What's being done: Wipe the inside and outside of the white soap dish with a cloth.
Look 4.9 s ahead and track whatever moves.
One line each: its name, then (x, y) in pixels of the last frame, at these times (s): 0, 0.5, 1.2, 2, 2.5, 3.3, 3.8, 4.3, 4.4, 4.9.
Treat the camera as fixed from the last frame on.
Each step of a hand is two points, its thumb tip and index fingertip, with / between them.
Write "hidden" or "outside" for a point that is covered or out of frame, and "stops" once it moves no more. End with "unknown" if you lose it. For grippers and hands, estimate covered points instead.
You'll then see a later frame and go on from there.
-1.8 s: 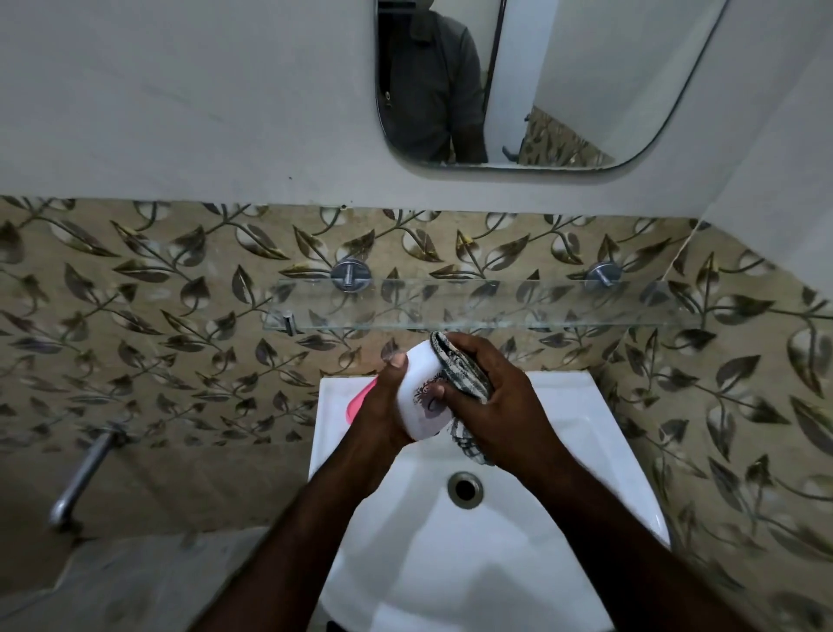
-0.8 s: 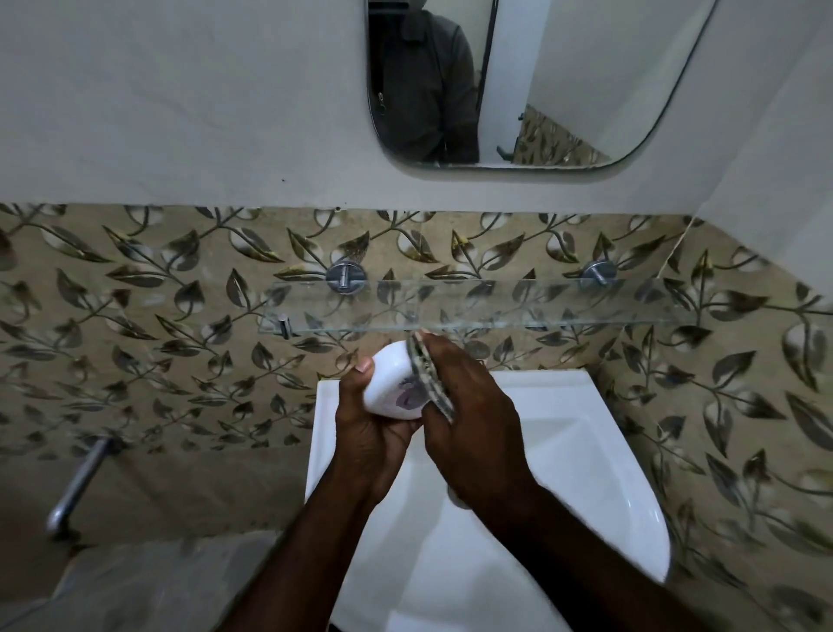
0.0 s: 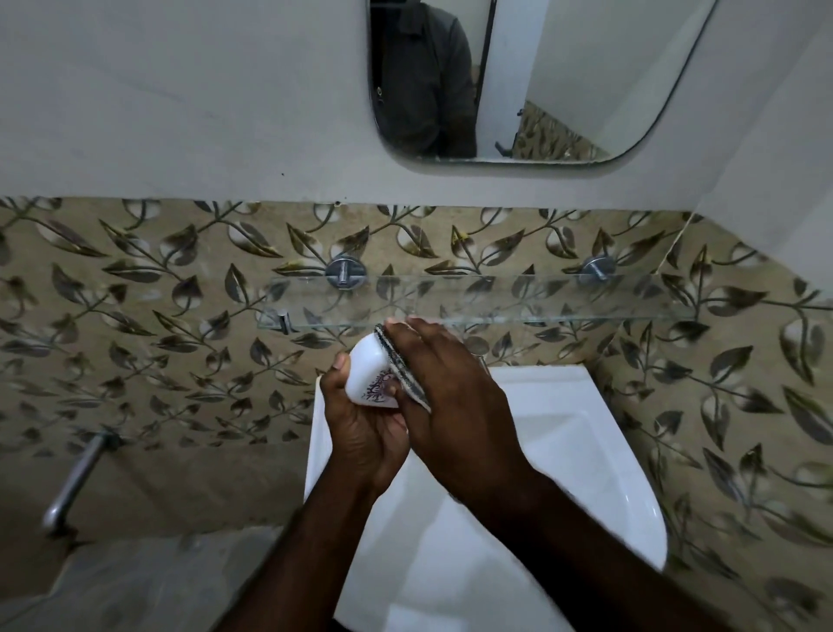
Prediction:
white soap dish with purple label: (375, 373) (370, 379) (407, 425) (406, 401) (405, 409) (397, 401) (383, 400) (372, 398) stops
black and white checkered cloth: (404, 369) (404, 374) (452, 389) (449, 391) (429, 389) (437, 383) (462, 377) (396, 390) (411, 389) (415, 385)
left hand: (365, 355)/(403, 337) (372, 364)/(404, 341) (432, 403)/(424, 362) (421, 439)/(419, 398) (417, 435)/(426, 374) (345, 358)/(397, 364) (335, 382)/(375, 372) (342, 376)/(369, 372) (333, 372)/(357, 368) (331, 376)/(367, 366)
right hand: (400, 377)/(393, 321) (394, 385)/(388, 326) (455, 401)/(424, 361) (464, 412)/(426, 358) (440, 402)/(404, 354) (432, 397)/(415, 345) (460, 390)/(451, 335) (405, 407)/(386, 361) (424, 410)/(400, 359) (397, 400)/(396, 359)

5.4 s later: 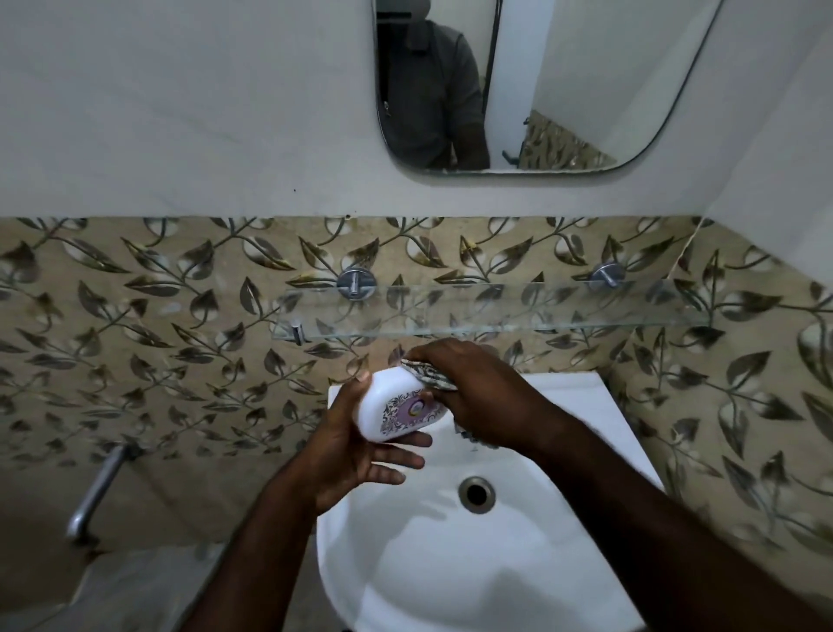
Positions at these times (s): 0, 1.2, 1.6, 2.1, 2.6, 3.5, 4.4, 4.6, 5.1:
white soap dish with purple label: (400, 405) (408, 430) (412, 434) (418, 409) (419, 410) (378, 403) (435, 390) (453, 366) (559, 278)
black and white checkered cloth: (432, 378) (447, 383) (426, 383) (478, 392) (457, 357) (390, 467) (469, 356) (495, 396) (591, 357)
left hand: (370, 374)/(424, 416) (405, 461)/(430, 414) (388, 376)/(427, 373) (371, 367)/(426, 362) (376, 357)/(435, 361) (335, 358)/(390, 354) (393, 337)/(455, 341) (429, 311)/(452, 329) (595, 264)/(537, 267)
right hand: (430, 394)/(408, 355) (435, 396)/(406, 365) (426, 404)/(416, 349) (475, 375)/(469, 344) (442, 364)/(437, 336) (395, 478)/(373, 452) (469, 367)/(456, 346) (491, 400)/(473, 377) (602, 333)/(584, 325)

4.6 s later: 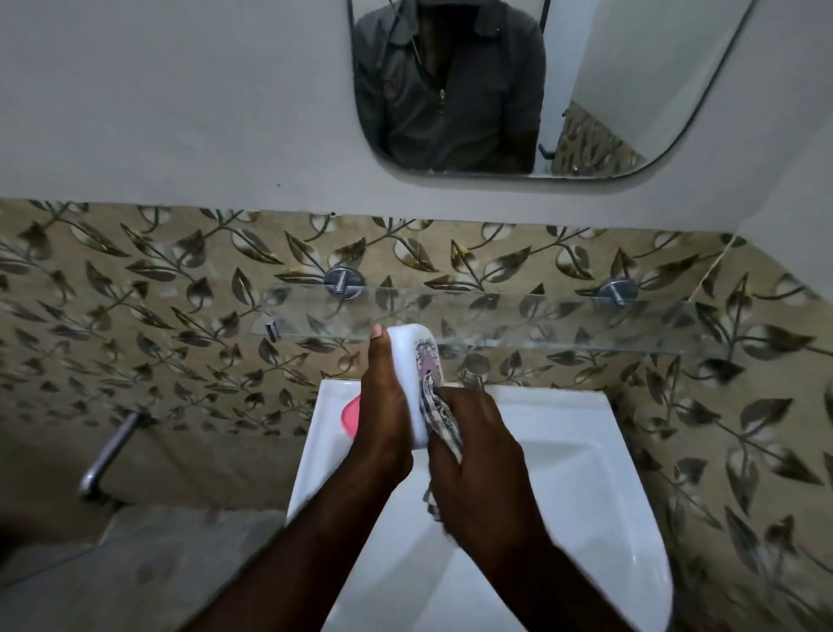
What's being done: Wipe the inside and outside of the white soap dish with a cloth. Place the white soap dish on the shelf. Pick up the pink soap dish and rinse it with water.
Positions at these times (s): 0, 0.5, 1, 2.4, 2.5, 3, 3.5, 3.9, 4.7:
white soap dish with purple label: (418, 381) (548, 294) (572, 296) (554, 312) stops
black and white checkered cloth: (441, 422) (576, 384) (591, 413) (441, 470) (448, 477) (453, 439) (470, 430) (468, 438) (463, 427)
pink slotted soap dish: (350, 416) hidden hidden (376, 411) (379, 411) (397, 394) (410, 386) (403, 397) (407, 401)
left hand: (386, 323)/(424, 340) (585, 284)/(527, 280) (600, 295)/(549, 265) (370, 454)/(345, 407) (372, 452)/(347, 409) (388, 431)/(365, 380) (372, 406)/(371, 372) (356, 422)/(363, 397) (361, 422)/(364, 400)
right hand: (436, 427)/(421, 400) (588, 360)/(574, 348) (602, 383)/(587, 380) (441, 447)/(429, 419) (446, 444)/(431, 443) (422, 392)/(422, 398) (444, 380)/(439, 376) (441, 403)/(436, 386) (454, 404)/(445, 382)

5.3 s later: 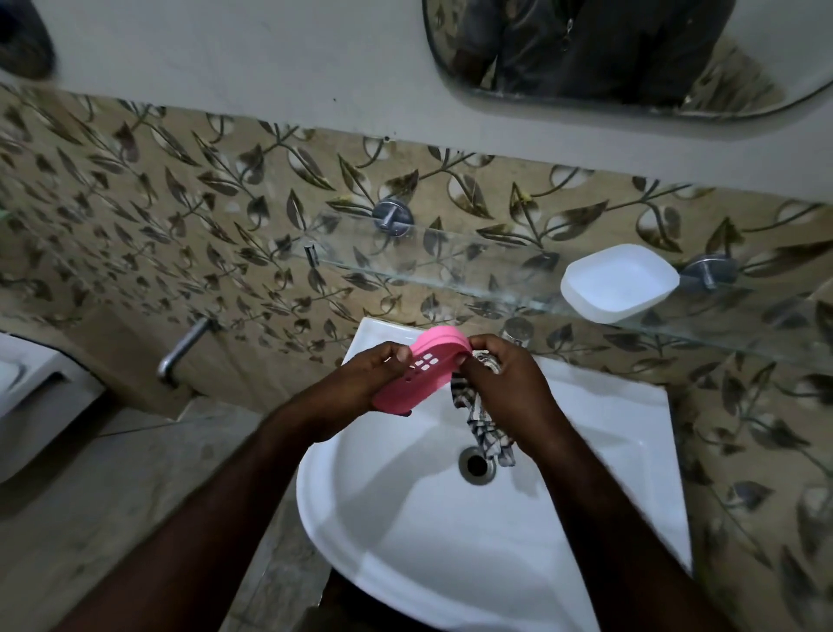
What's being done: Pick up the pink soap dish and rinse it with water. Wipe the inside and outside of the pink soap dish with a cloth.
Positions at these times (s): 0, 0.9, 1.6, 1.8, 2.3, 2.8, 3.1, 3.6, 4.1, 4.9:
black and white checkered cloth: (480, 414) (480, 414) (474, 418) (463, 402) (443, 417) (445, 436) (450, 414) (446, 432) (436, 420) (435, 402)
pink slotted soap dish: (422, 370) (405, 357) (423, 394) (428, 403) (441, 360) (446, 350) (447, 337) (443, 359) (438, 357) (432, 340)
left hand: (416, 351)/(422, 370) (416, 368)/(386, 326) (410, 358)/(452, 366) (425, 357)/(465, 369) (427, 348)/(464, 370) (431, 331)/(458, 364) (440, 323)/(468, 351) (428, 333)/(459, 352) (423, 325)/(454, 343) (415, 304)/(448, 325)
right hand: (456, 354)/(452, 348) (457, 377)/(476, 349) (458, 364)/(453, 363) (455, 353)/(450, 350) (431, 364)/(423, 374) (422, 383)/(415, 390) (430, 364)/(424, 367) (423, 427)/(425, 421) (426, 432)/(417, 419) (430, 410)/(425, 401)

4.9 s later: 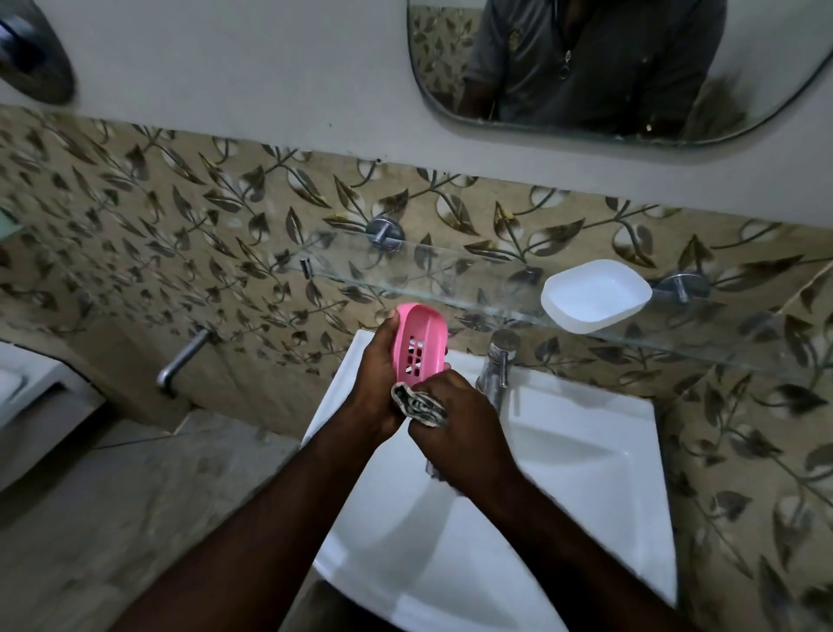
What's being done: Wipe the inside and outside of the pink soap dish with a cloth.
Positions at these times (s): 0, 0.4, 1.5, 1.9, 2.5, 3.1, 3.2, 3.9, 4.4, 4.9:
black and white checkered cloth: (419, 407) (402, 398) (424, 427) (417, 401) (416, 404) (440, 416) (433, 411) (416, 413) (377, 420) (371, 424)
pink slotted soap dish: (419, 349) (407, 345) (419, 366) (411, 360) (429, 372) (425, 378) (430, 376) (422, 373) (382, 340) (378, 369)
left hand: (403, 314)/(435, 335) (392, 315)/(421, 333) (411, 320)/(441, 347) (413, 352)/(439, 362) (404, 347)/(435, 352) (422, 353)/(441, 357) (425, 353)/(448, 362) (409, 340)/(435, 356) (380, 341)/(415, 361) (368, 335)/(411, 373)
right hand: (414, 414)/(410, 406) (397, 410)/(397, 403) (419, 428)/(420, 408) (402, 413)/(410, 403) (400, 415)/(410, 402) (448, 418)/(428, 401) (429, 417)/(419, 398) (417, 420)/(410, 403) (361, 403)/(365, 397) (365, 429)/(359, 419)

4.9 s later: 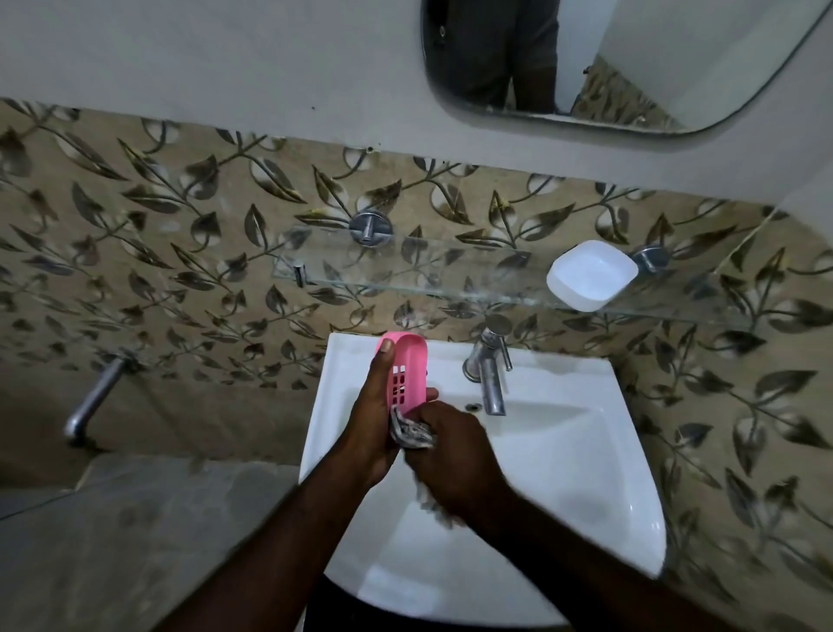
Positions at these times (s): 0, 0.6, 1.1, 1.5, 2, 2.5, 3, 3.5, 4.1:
black and white checkered cloth: (413, 434) (417, 429) (426, 451) (436, 388) (419, 401) (432, 374) (455, 412) (432, 462) (450, 414)
pink slotted soap dish: (404, 375) (418, 372) (410, 404) (424, 416) (416, 405) (422, 398) (415, 390) (420, 382) (433, 409)
left hand: (397, 342)/(431, 373) (407, 337)/(434, 363) (407, 350)/(439, 395) (421, 356)/(459, 377) (407, 348)/(449, 370) (417, 343)/(452, 363) (401, 337)/(440, 355) (403, 336)/(437, 355) (417, 352)/(463, 371)
right hand: (405, 441)/(400, 432) (409, 441)/(406, 426) (440, 454)/(419, 444) (436, 399)/(427, 379) (420, 414)/(402, 399) (437, 371)/(435, 355) (444, 380)/(443, 389) (405, 418)/(406, 438) (447, 400)/(450, 381)

